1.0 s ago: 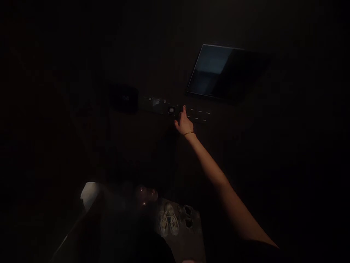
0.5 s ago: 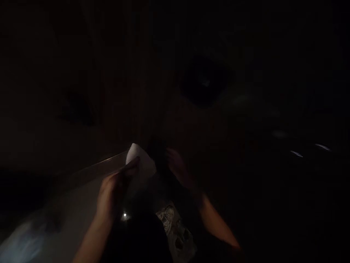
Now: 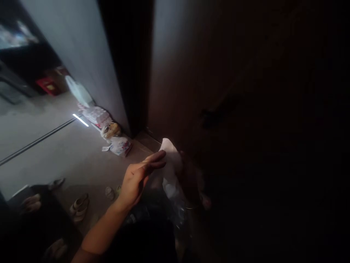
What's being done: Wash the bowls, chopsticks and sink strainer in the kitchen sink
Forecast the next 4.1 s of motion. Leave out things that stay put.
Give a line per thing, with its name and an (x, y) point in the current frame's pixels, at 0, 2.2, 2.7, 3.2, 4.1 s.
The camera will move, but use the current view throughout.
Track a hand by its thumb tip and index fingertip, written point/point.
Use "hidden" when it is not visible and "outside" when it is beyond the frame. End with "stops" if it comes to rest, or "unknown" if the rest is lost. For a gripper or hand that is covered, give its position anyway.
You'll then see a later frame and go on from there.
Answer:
white tissue: (171, 161) outside (15, 29) (48, 26) (51, 18)
left hand: (151, 163)/(162, 165) outside (10, 25)/(18, 27) (39, 18)/(45, 23) (45, 13)/(46, 16)

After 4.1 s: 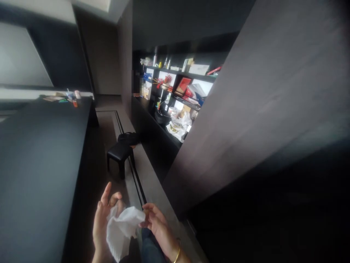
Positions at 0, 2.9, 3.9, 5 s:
white tissue: (124, 228) (132, 89) (82, 96) (77, 93)
green and white bandage box: hidden (133, 85) hidden (73, 92)
left hand: (102, 201)/(110, 184) (128, 87)/(125, 87) (77, 94)/(74, 97) (81, 91)/(81, 94)
right hand: (150, 213)/(143, 209) (136, 86)/(136, 87) unknown

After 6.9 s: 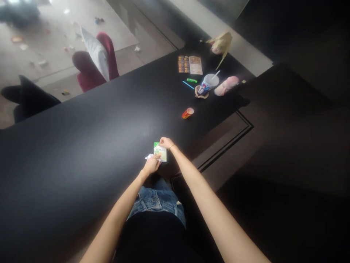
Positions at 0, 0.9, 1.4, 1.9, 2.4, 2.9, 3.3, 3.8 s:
white tissue: (149, 157) (148, 160) (145, 160) (145, 160) (149, 156) (150, 174) stops
left hand: (160, 161)/(161, 161) (158, 166)/(159, 168) (156, 166)/(157, 167) (156, 165)/(156, 169) (148, 150)/(149, 156) (157, 171)/(154, 177) (158, 169)/(156, 174) (158, 169)/(156, 172)

